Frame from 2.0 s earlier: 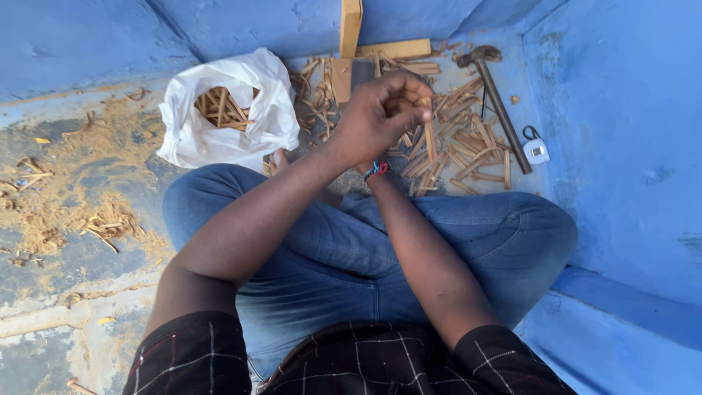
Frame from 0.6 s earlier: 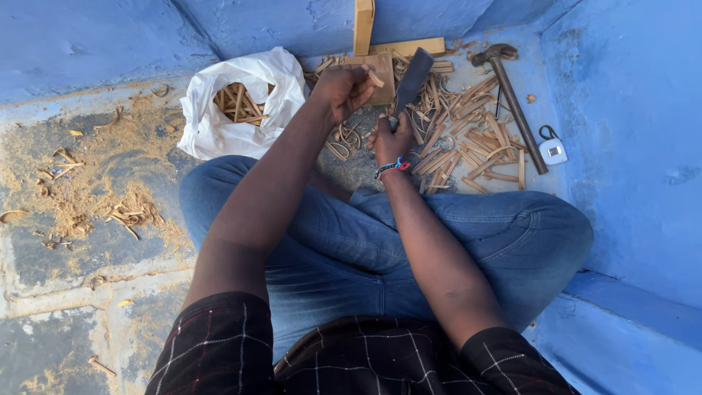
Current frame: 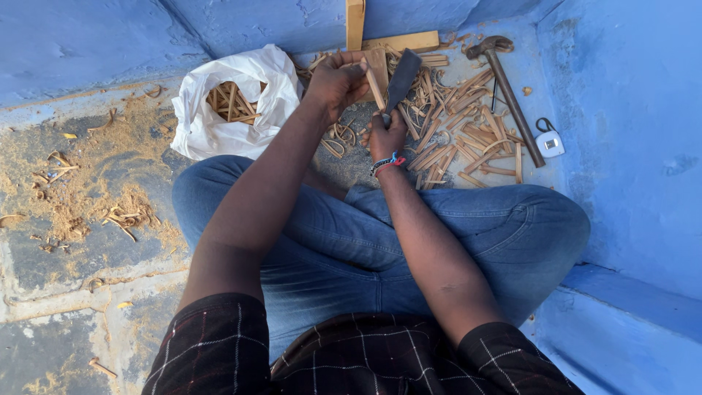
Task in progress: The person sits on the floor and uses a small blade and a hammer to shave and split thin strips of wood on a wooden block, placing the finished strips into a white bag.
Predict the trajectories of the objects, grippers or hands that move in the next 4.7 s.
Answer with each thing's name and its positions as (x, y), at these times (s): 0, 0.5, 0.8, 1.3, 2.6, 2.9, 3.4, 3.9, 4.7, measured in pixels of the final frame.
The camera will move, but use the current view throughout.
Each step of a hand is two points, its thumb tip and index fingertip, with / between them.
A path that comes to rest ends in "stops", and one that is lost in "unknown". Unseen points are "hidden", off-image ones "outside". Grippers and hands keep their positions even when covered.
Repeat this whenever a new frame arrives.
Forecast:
wide flat dark chisel: (396, 93) (395, 93) (395, 96) (394, 95) (394, 101) (394, 100) (390, 102) (379, 113) (366, 127)
thin wooden strip: (375, 88) (382, 63) (368, 69) (352, 65) (352, 70) (354, 69) (349, 70) (344, 68) (355, 64)
left hand: (364, 68)/(362, 59) (385, 69)/(388, 38) (367, 74)/(373, 65) (346, 93)/(350, 84) (348, 93)/(349, 87) (352, 95)/(356, 89) (347, 98)/(349, 92) (345, 93)/(347, 89) (349, 91)/(357, 82)
right hand: (376, 112)/(377, 112) (376, 112)/(377, 114) (374, 114)/(376, 115) (374, 116)/(376, 118) (372, 120)/(374, 122) (372, 120)/(375, 122) (369, 123)/(373, 123) (370, 136)/(383, 119) (366, 151)/(372, 132)

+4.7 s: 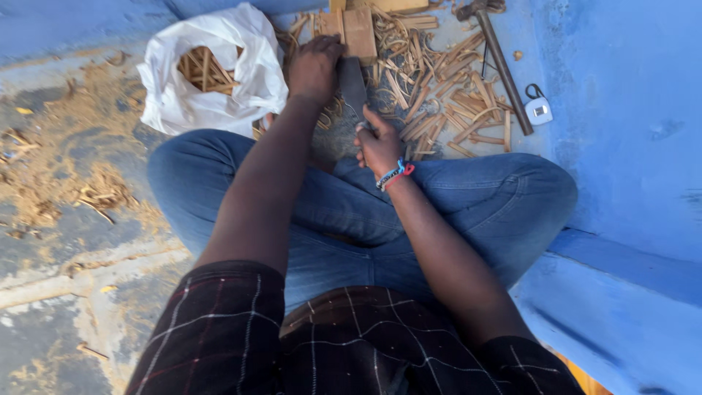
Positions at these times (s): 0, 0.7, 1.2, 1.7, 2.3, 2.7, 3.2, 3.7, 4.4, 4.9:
wide flat dark chisel: (356, 101) (347, 67) (361, 54) (382, 84) (359, 100) (358, 100) (352, 94) (351, 90) (343, 77) (341, 69)
thin wooden strip: (341, 29) (339, 38) (338, 44) (334, 29) (326, 32) (328, 30) (329, 26) (330, 20) (330, 18) (333, 27)
left hand: (335, 60)/(344, 49) (329, 68)/(332, 35) (315, 66)/(291, 19) (324, 62)/(336, 47) (332, 66)/(330, 57) (330, 64)/(331, 55) (326, 67)/(334, 47) (328, 59)/(335, 39) (326, 57)/(334, 41) (330, 66)/(336, 48)
right hand: (359, 128)/(363, 106) (347, 96)/(351, 75) (360, 87)/(371, 62) (378, 105)/(388, 86) (359, 123)/(366, 102) (358, 123)/(365, 103) (357, 118)/(359, 100) (356, 111)/(356, 94) (346, 100)/(349, 82) (341, 92)/(346, 75)

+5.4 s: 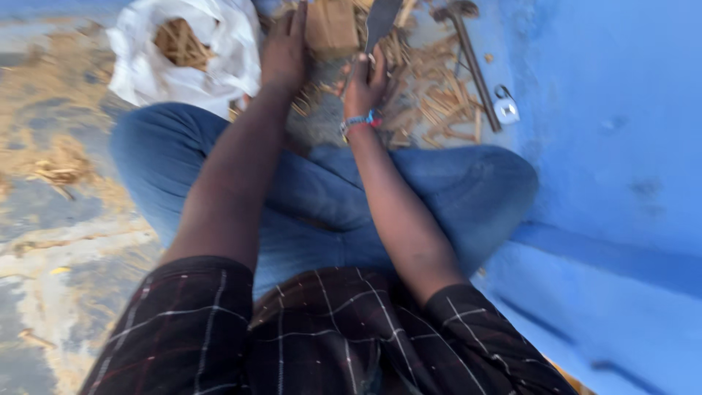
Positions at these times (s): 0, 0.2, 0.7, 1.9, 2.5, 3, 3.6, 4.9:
wide flat dark chisel: (376, 31) (384, 32) (350, 54) (340, 67) (334, 79) (330, 83) (329, 75) (326, 55)
left hand: (303, 54)/(301, 7) (309, 59)/(323, 35) (313, 50)/(319, 42) (311, 43)/(313, 35) (308, 45)/(317, 30) (307, 48)/(320, 30) (316, 50)/(321, 28) (328, 64)/(330, 33)
right hand: (359, 61)/(367, 49) (370, 56)/(374, 49) (349, 79)/(351, 68) (339, 91)/(345, 75) (336, 105)/(340, 87) (333, 108)/(337, 90) (331, 100)/(334, 82) (333, 77)/(329, 67)

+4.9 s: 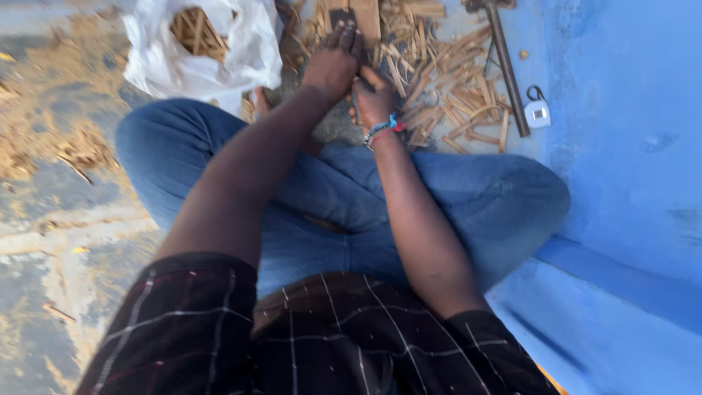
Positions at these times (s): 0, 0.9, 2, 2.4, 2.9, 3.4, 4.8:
wide flat dark chisel: (350, 53) (351, 46) (370, 62) (367, 74) (351, 94) (353, 75) (351, 47)
left hand: (352, 63)/(356, 29) (337, 47)/(343, 1) (343, 54)/(345, 36) (350, 76)/(346, 18) (353, 83)/(354, 48) (353, 71)/(351, 35) (349, 53)/(356, 32)
right hand: (355, 77)/(352, 66) (354, 65)/(360, 46) (365, 87)/(376, 70) (362, 101)/(372, 81) (349, 117)/(356, 100) (352, 103)/(355, 88) (355, 69)/(359, 55)

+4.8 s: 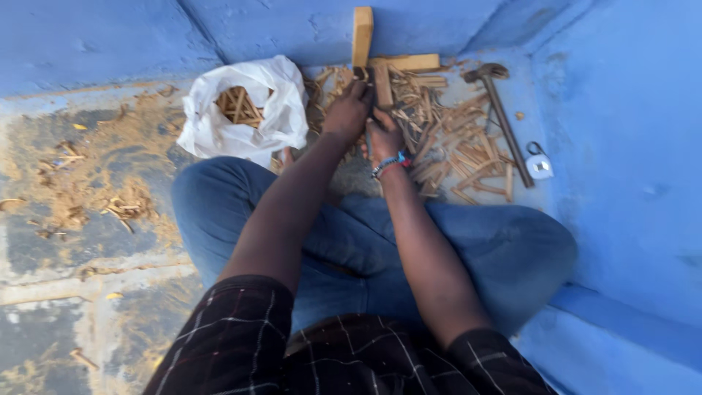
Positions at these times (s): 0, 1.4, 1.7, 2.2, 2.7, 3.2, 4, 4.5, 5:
wide flat dark chisel: (366, 105) (374, 125) (370, 129) (364, 123) (365, 108) (369, 103) (380, 124) (376, 111) (367, 128)
left hand: (365, 109)/(370, 93) (355, 108)/(359, 98) (350, 107)/(358, 92) (352, 101)/(356, 84) (356, 103)/(355, 76) (339, 102)/(337, 63) (335, 90)/(340, 79) (340, 92)/(340, 92) (350, 99)/(353, 85)
right hand: (369, 122)/(372, 112) (371, 144)/(378, 132) (368, 148)/(374, 137) (363, 142)/(368, 132) (362, 130)/(367, 121) (366, 120)/(372, 110) (375, 139)/(385, 130) (373, 135)/(381, 122) (365, 149)/(372, 135)

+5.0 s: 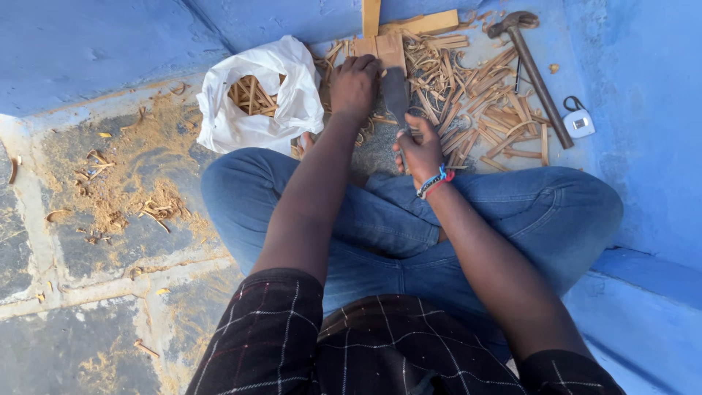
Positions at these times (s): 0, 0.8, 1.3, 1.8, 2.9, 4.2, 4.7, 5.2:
wide flat dark chisel: (398, 110) (388, 108) (384, 99) (377, 84) (377, 81) (409, 80) (388, 96) (382, 87)
thin wooden strip: (375, 48) (376, 48) (373, 44) (373, 44) hidden hidden (369, 33) (367, 34)
left hand: (376, 79)/(378, 64) (373, 82)/(380, 63) (374, 78)/(379, 62) (372, 76)/(378, 56) (366, 84)/(376, 43) (369, 66)/(363, 68) (363, 68)/(371, 44) (361, 72)/(368, 44)
right hand: (398, 133)/(403, 117) (388, 130)/(392, 116) (385, 117)/(389, 104) (378, 104)/(381, 93) (378, 95)/(378, 89) (406, 97)/(410, 89) (394, 115)/(395, 99) (388, 107)/(389, 92)

